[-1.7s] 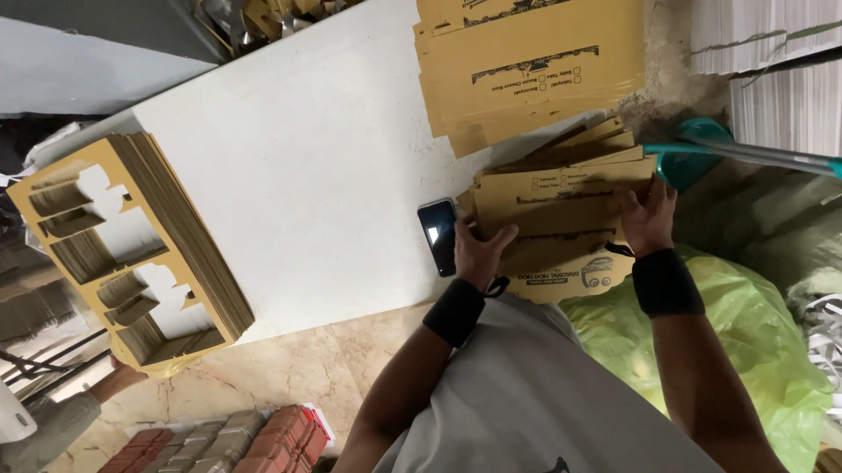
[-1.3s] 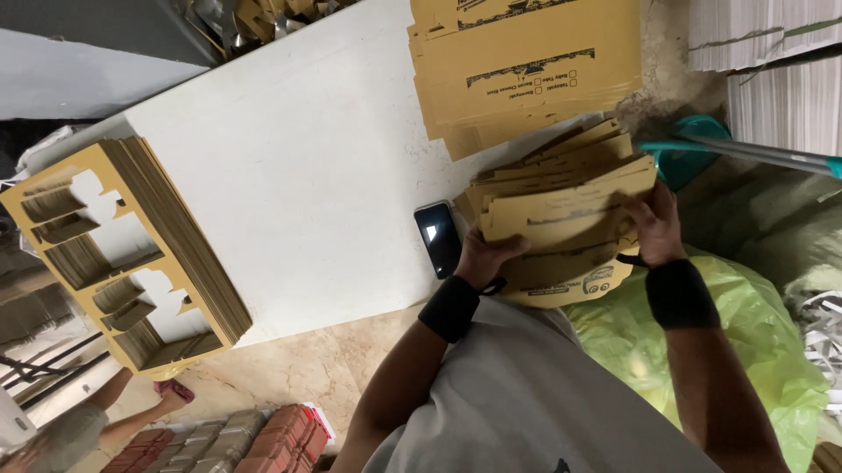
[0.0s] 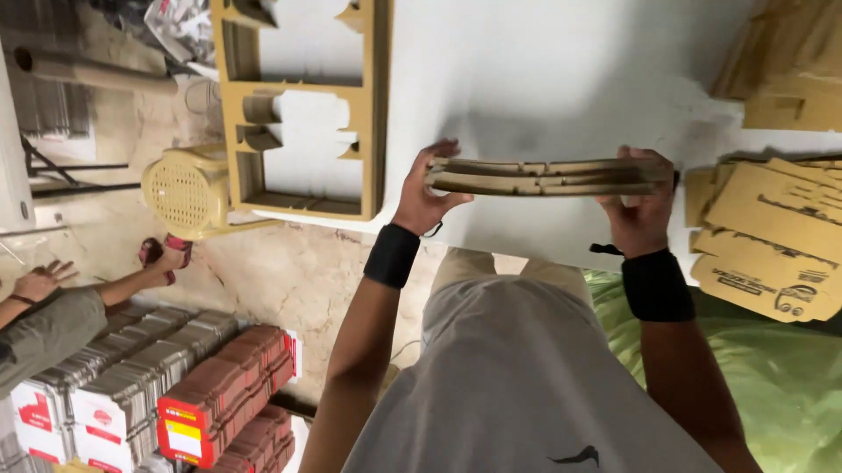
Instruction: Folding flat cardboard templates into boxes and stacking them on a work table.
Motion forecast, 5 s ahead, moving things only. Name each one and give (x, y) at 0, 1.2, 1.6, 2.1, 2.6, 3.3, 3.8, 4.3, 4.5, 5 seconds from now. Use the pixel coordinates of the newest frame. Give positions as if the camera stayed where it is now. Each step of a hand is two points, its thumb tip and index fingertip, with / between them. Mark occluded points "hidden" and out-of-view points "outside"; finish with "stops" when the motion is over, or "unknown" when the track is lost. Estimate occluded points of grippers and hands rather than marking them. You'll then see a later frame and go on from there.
stack of brown cardboard box templates: (546, 176) (545, 211) (559, 188) (549, 186) (553, 185) (536, 191) (554, 187) (555, 196) (560, 198) (560, 182)
left hand: (478, 195)/(455, 148) (492, 230)/(494, 175) (513, 183)/(513, 173) (518, 163)/(516, 152) (516, 183)/(521, 152) (495, 141)/(510, 129) (521, 228)/(526, 161) (502, 197)/(524, 177) (488, 222)/(503, 178) (479, 223)/(470, 165)
right hand: (595, 196)/(633, 156) (588, 227)/(613, 200) (532, 229)/(546, 203) (522, 226)/(526, 227) (521, 225)/(532, 192) (531, 254)/(519, 254) (517, 235)/(537, 196) (574, 216)/(600, 184) (586, 227)/(600, 203) unknown

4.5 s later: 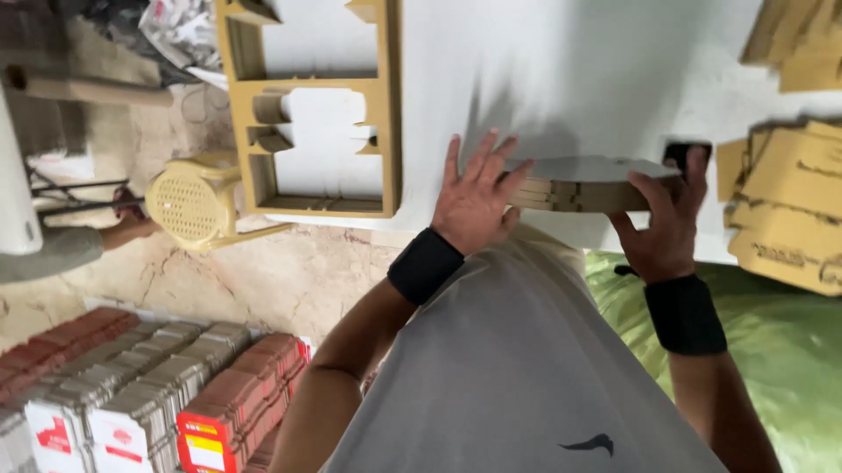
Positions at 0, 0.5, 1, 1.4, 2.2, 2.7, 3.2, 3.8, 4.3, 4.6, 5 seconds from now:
stack of brown cardboard box templates: (579, 187) (553, 201) (573, 188) (569, 185) (569, 148) (532, 34) outside (508, 23) stops
left hand: (517, 213)/(532, 167) (510, 215)/(498, 155) (498, 212)/(464, 150) (500, 196)/(472, 151) (499, 145)/(460, 111) (481, 5)/outside outside outside (245, 90)/(265, 93) (331, 139)/(339, 141) (451, 130)/(460, 132)

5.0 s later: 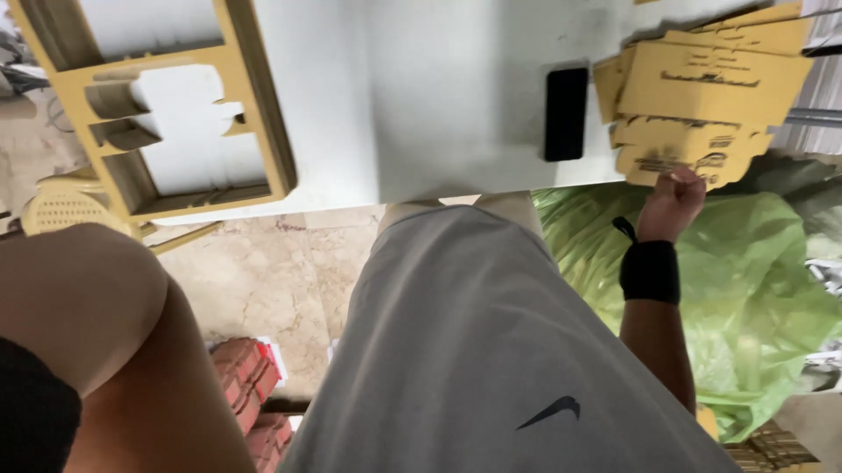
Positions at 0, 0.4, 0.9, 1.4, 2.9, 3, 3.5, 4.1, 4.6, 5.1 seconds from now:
stack of brown cardboard box templates: (704, 102) (704, 102) (690, 116) (685, 116) (622, 119) (546, 125) (393, 139) (394, 159) (384, 141) (382, 155)
left hand: (268, 107)/(278, 107) (624, 47)/(632, 42) (627, 129)/(576, 109) (649, 94)/(589, 103) (574, 114)/(540, 67) (484, 131)/(458, 88) (330, 169)/(297, 127) (337, 189)/(307, 153) (330, 165)/(286, 138) (334, 179)/(302, 151)
right hand: (662, 177)/(673, 179) (663, 169)/(665, 172) (766, 110)/(790, 102) (749, 60)/(769, 62) (704, 89)/(692, 57) (613, 85)/(614, 52) (451, 148)/(459, 93) (459, 159)/(482, 109) (444, 143)/(486, 93) (451, 158)/(466, 113)

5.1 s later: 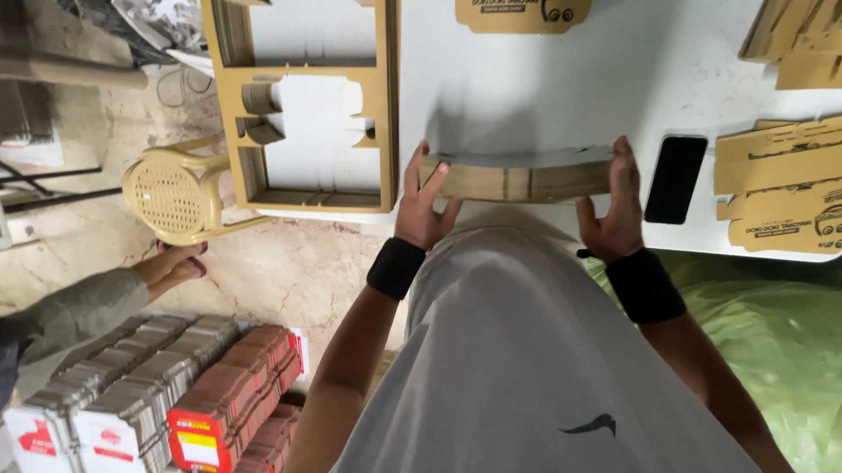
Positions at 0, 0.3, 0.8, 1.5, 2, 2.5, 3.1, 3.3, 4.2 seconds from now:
stack of brown cardboard box templates: (520, 177) (532, 178) (532, 176) (532, 177) (537, 150) outside outside outside outside
left hand: (461, 192)/(447, 162) (467, 193)/(457, 163) (466, 191)/(459, 162) (474, 199)/(422, 155) (468, 172)/(437, 139) outside outside outside outside
right hand: (581, 191)/(617, 151) (582, 201)/(601, 163) (580, 190)/(645, 162) (580, 189)/(647, 153) (589, 154)/(613, 129) outside outside outside outside

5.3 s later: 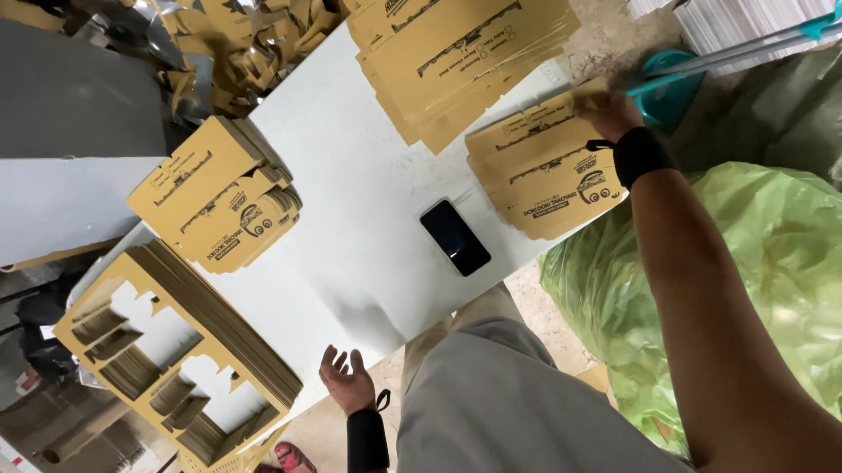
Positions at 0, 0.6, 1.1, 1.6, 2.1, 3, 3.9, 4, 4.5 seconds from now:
thin stack of brown cardboard box templates: (546, 160) (521, 216) (341, 336) (330, 340) (336, 325) (225, 201) (215, 203) stops
stack of brown cardboard box templates: (460, 46) (460, 46) (460, 46) (460, 46) (460, 46) (460, 46) (460, 46) (460, 46) (458, 27)
left hand: (353, 354)/(330, 349) (396, 320)/(353, 298) (321, 360)/(269, 377) (301, 366)/(272, 377) (308, 355)/(282, 354) (176, 217)/(155, 223) (195, 295)/(179, 290) (227, 317)/(212, 311) (291, 351)/(278, 340)
right hand: (569, 110)/(595, 99) (540, 228)/(546, 215) (358, 324)/(373, 313) (361, 313)/(344, 299) (353, 302)/(352, 289) (219, 145)/(242, 133) (442, 98)/(458, 97) (480, 81)/(492, 85) (439, 84)/(448, 91)

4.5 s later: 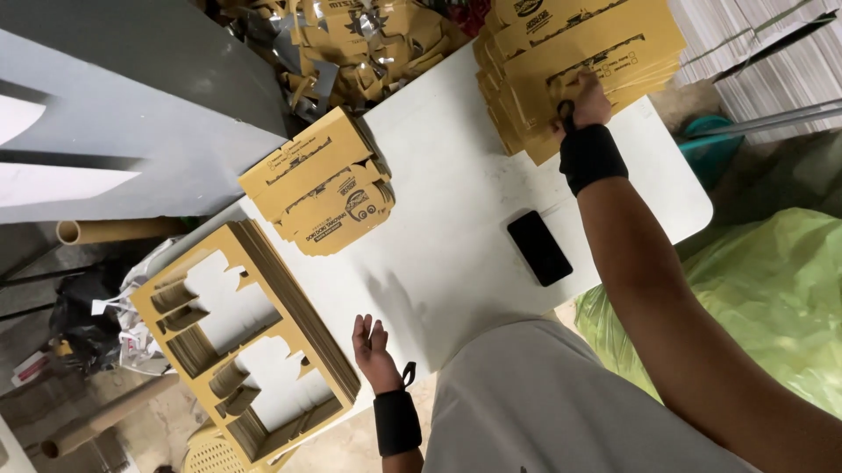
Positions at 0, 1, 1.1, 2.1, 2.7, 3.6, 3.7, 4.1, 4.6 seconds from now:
stack of brown cardboard box templates: (585, 46) (584, 47) (588, 47) (554, 183) (437, 325) (437, 317) (437, 319) (444, 310) (385, 239)
left hand: (376, 327)/(359, 317) (392, 321)/(375, 313) (393, 320)/(376, 312) (430, 312)/(388, 291) (407, 366)/(362, 363) (391, 372)/(366, 363) (390, 374)/(369, 362) (391, 360)/(352, 353) (303, 268)/(279, 263)
right hand: (577, 84)/(582, 92) (570, 82)/(570, 84) (577, 86)/(576, 86) (583, 238)/(604, 225) (454, 351)/(431, 334) (473, 310)/(458, 287) (474, 312)/(459, 290) (461, 310)/(459, 282) (391, 201)/(402, 190)

